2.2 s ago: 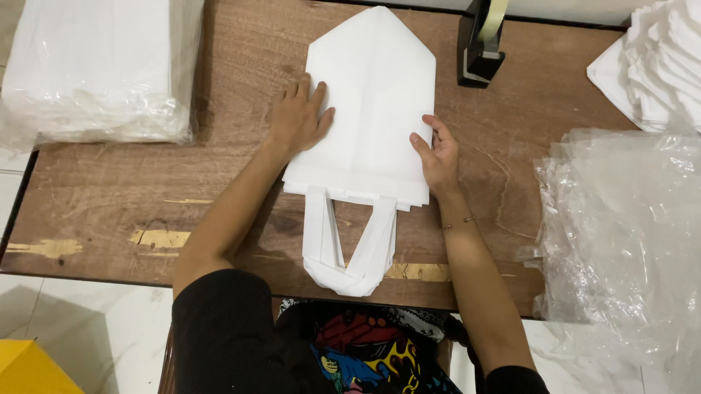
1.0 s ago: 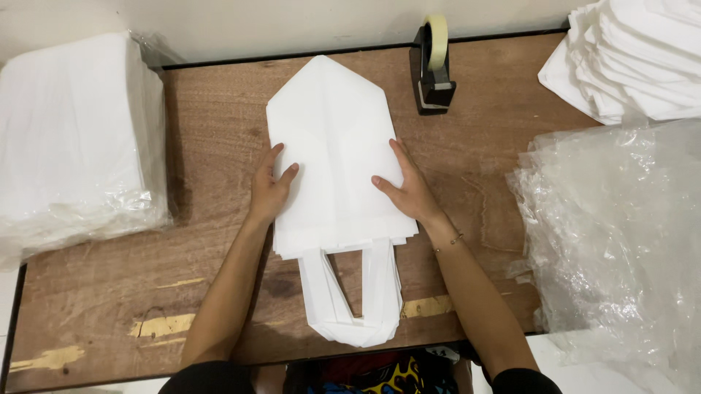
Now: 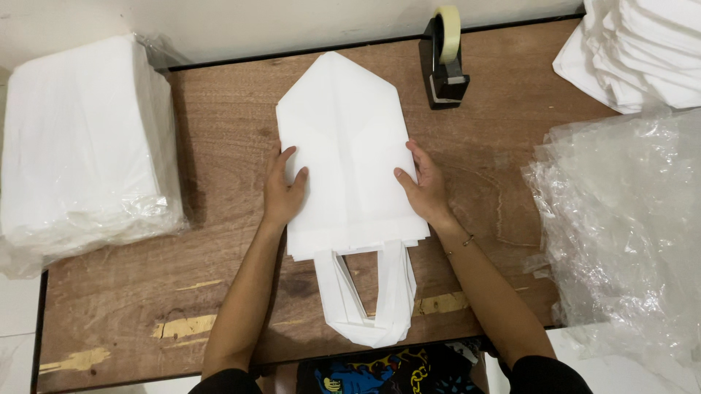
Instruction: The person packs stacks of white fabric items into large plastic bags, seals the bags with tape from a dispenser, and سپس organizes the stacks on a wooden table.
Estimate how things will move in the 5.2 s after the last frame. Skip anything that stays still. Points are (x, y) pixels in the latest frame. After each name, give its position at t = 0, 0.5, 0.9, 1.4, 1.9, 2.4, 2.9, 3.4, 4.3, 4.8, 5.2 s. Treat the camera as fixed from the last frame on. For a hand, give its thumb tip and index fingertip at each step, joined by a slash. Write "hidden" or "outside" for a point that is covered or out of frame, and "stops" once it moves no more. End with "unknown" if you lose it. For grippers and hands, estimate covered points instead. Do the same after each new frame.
left hand: (304, 171)/(294, 150) (332, 142)/(319, 124) (331, 143)/(314, 113) (325, 140)/(336, 130) (326, 154)/(328, 152) (323, 153)/(326, 150) (321, 151)/(324, 141) (312, 137)/(314, 112) (317, 141)/(318, 128) (315, 141)/(309, 130) (314, 141)/(311, 133)
right hand: (395, 173)/(408, 146) (374, 111)/(390, 79) (376, 125)/(362, 126) (371, 157)/(369, 168) (390, 93)/(391, 84) (383, 101)/(385, 88) (377, 126)/(370, 130) (371, 154)/(367, 160) (376, 96)/(377, 81) (371, 128)/(362, 129) (373, 124)/(369, 121)

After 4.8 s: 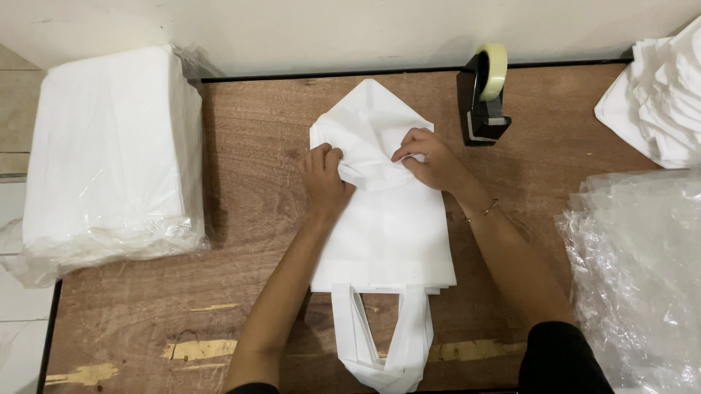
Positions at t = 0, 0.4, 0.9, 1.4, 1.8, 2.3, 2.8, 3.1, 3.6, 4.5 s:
left hand: (344, 168)/(341, 157) (344, 169)/(342, 162) (343, 156)/(312, 135) (328, 174)/(299, 149) (339, 166)/(318, 139) (349, 167)/(325, 141) (322, 210)/(306, 186) (328, 201)/(314, 178) (324, 192)/(313, 172) (334, 204)/(327, 181)
right hand: (405, 162)/(395, 162) (407, 158)/(404, 155) (435, 117)/(441, 107) (428, 183)/(452, 159) (413, 159)/(428, 130) (405, 146)/(423, 116) (431, 233)/(449, 194) (431, 227)/(446, 192) (433, 224)/(445, 191) (430, 228)/(438, 197)

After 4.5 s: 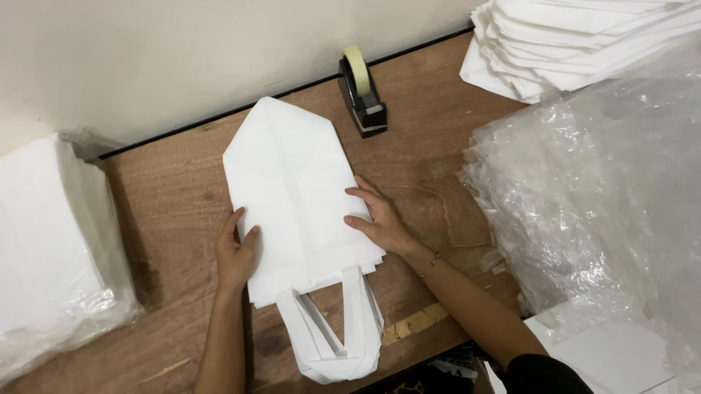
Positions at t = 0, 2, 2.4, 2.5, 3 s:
stack of white fabric tote bags: (301, 219) (287, 230) stops
white fabric tote bag: hidden outside (385, 80) (339, 120) (282, 211)
right hand: (347, 220)/(347, 190) outside (482, 40)/(480, 13) (440, 68)/(399, 66) (350, 341)/(332, 311)

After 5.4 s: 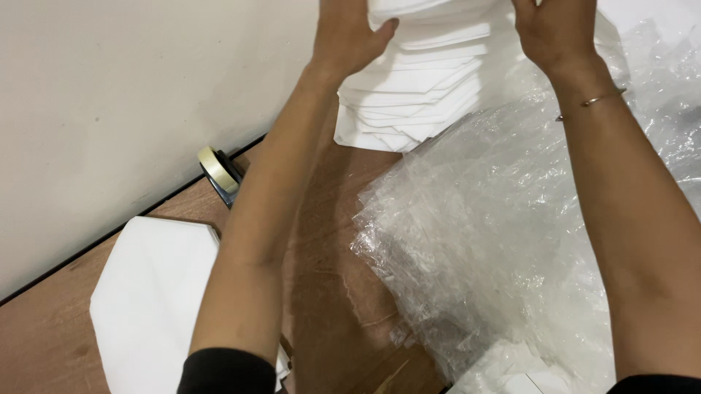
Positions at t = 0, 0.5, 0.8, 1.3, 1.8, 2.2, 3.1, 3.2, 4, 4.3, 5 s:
white fabric tote bag: hidden (189, 371) hidden outside outside outside (130, 363) (130, 363) (130, 363) (130, 363) hidden
white fabric tote bag: hidden hidden hidden hidden hidden hidden hidden hidden outside outside (120, 346)

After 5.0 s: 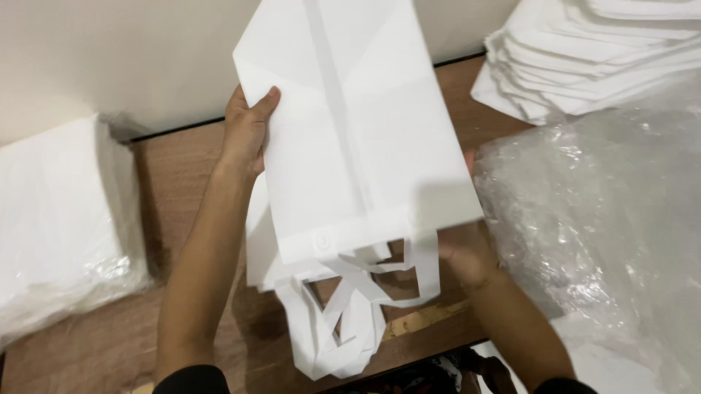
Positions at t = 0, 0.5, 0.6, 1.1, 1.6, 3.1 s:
white fabric tote bag: (356, 137) (294, 217) (299, 215) (312, 209) (317, 215) (321, 143)
left hand: (280, 87)/(274, 79) (250, 176)/(241, 164) (254, 176)/(245, 168) (263, 169)/(238, 155) (359, 152)/(351, 129) outside
right hand: (480, 163)/(426, 166) (349, 329)/(368, 274) (352, 334)/(357, 293) (374, 313)/(373, 292) (395, 225)/(398, 203) outside

